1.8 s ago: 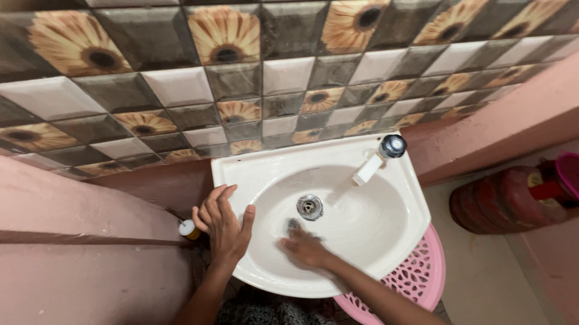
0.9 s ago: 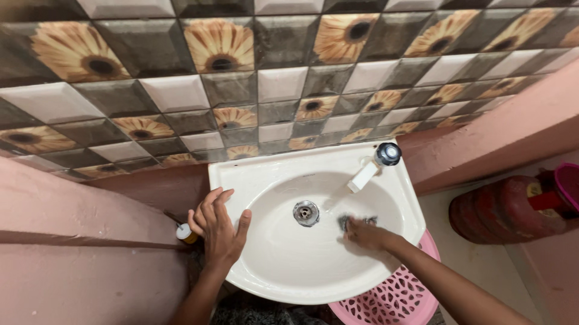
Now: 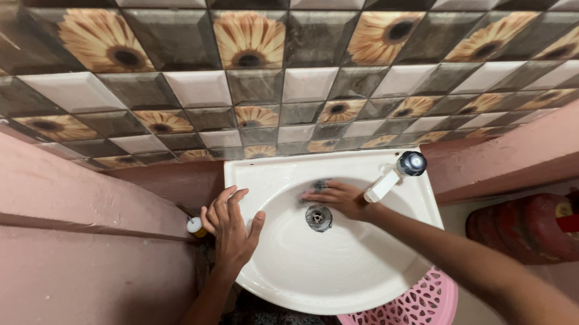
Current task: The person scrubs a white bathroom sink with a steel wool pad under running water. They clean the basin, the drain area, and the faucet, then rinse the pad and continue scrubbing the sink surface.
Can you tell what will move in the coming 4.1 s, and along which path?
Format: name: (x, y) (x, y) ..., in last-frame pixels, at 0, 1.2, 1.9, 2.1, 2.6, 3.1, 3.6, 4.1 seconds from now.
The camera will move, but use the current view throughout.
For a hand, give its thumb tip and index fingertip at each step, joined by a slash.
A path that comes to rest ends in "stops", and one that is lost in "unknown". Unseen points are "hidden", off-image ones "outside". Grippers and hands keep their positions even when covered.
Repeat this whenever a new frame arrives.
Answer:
grey steel wool pad: (317, 189) (280, 209) (310, 278) (375, 224) (289, 275) (278, 255) (374, 200) (376, 267)
right hand: (332, 203)/(308, 198) (282, 210)/(284, 206) (321, 288)/(310, 284) (383, 237)/(378, 227) (295, 283)/(288, 278) (281, 257)/(279, 251) (389, 211)/(377, 204) (384, 281)/(376, 267)

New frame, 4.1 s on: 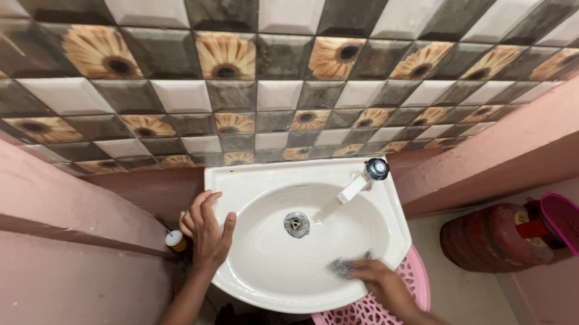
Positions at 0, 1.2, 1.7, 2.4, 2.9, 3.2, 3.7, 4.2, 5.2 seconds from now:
grey steel wool pad: (348, 267) (312, 173) (352, 168) (368, 162) (352, 165) (365, 160) (332, 171) (354, 172) (228, 208)
left hand: (233, 216)/(219, 194) (211, 185)/(201, 178) (214, 184)/(203, 180) (212, 184)/(203, 179) (213, 183)/(203, 178) (211, 184)/(204, 179) (212, 183)/(205, 178) (211, 186)/(204, 180) (200, 185)/(199, 178)
right hand: (355, 280)/(349, 267) (294, 169)/(302, 166) (338, 163)/(350, 161) (357, 158)/(357, 152) (338, 165)/(354, 161) (346, 163)/(364, 159) (320, 171)/(341, 168) (338, 170)/(350, 168) (234, 226)/(219, 210)

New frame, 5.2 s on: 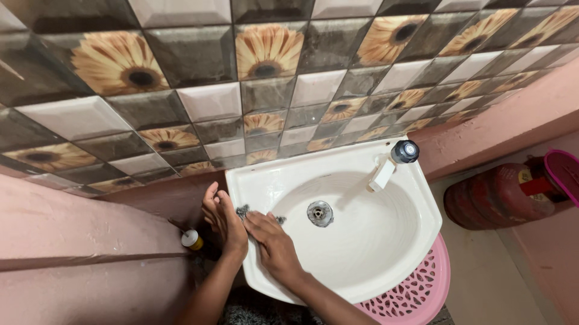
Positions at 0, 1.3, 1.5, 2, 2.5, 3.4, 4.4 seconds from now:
grey steel wool pad: (252, 215) (249, 220) (261, 282) (306, 169) (299, 171) (274, 268) (387, 283)
left hand: (221, 194)/(215, 185) (171, 218)/(179, 199) (186, 206)/(193, 190) (227, 192)/(212, 180) (229, 189)/(219, 176) (255, 241)/(238, 219) (254, 242)/(220, 226)
right hand: (259, 233)/(243, 217) (266, 229)/(249, 227) (278, 289)/(261, 290) (314, 169)/(305, 168) (306, 181)/(296, 174) (256, 299)/(252, 287) (404, 286)/(383, 284)

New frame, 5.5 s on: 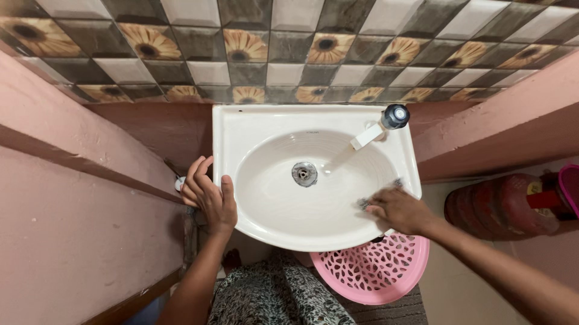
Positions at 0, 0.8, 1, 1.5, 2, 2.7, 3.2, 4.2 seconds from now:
grey steel wool pad: (373, 202) (255, 192) (264, 216) (300, 224) (318, 228) (254, 195) (352, 161) (316, 224)
right hand: (367, 208)/(369, 204) (254, 187)/(258, 181) (274, 212)/(266, 208) (312, 219)/(303, 221) (329, 225)/(320, 224) (260, 200)/(253, 187) (372, 179)/(369, 172) (322, 219)/(305, 220)

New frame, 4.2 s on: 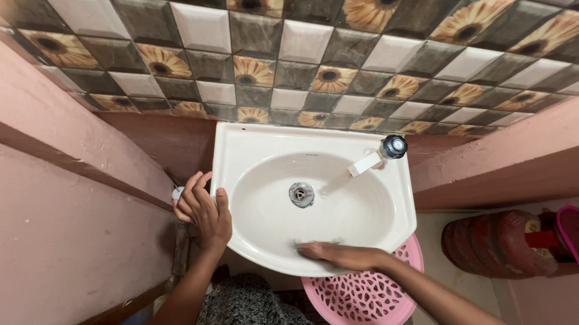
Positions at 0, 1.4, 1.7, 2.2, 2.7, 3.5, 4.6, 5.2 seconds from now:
grey steel wool pad: (308, 248) (252, 206) (283, 212) (303, 239) (266, 245) (371, 214) (405, 155) (392, 177)
right hand: (313, 244)/(296, 243) (253, 197)/(257, 201) (267, 215)/(274, 199) (306, 238)/(303, 234) (275, 235)/(263, 228) (373, 227)/(362, 218) (387, 158)/(390, 149) (398, 195)/(385, 178)

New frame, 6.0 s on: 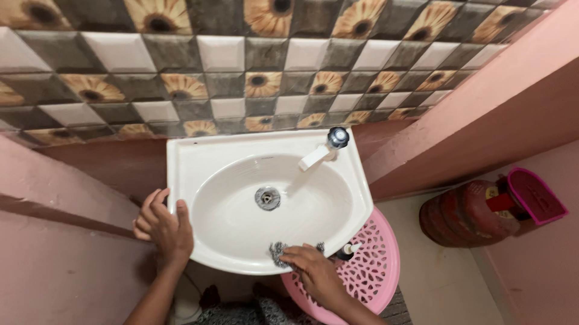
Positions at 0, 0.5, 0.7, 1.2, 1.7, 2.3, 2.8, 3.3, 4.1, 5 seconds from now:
grey steel wool pad: (286, 254) (293, 188) (242, 199) (318, 198) (242, 248) (245, 194) (243, 198) (225, 228) (240, 231) (254, 238)
left hand: (181, 202)/(167, 192) (184, 193)/(172, 183) (178, 178)/(167, 170) (184, 167)/(167, 159) (178, 166)/(165, 161) (173, 166)/(159, 160) (172, 165)/(160, 159) (174, 164)/(159, 158) stops
right hand: (301, 266)/(283, 258) (295, 199)/(291, 187) (236, 207)/(245, 188) (312, 217)/(309, 195) (255, 252)/(240, 249) (244, 195)/(244, 199) (244, 199)/(241, 201) (230, 232)/(230, 231) (242, 237)/(241, 235) (255, 245)/(256, 246)

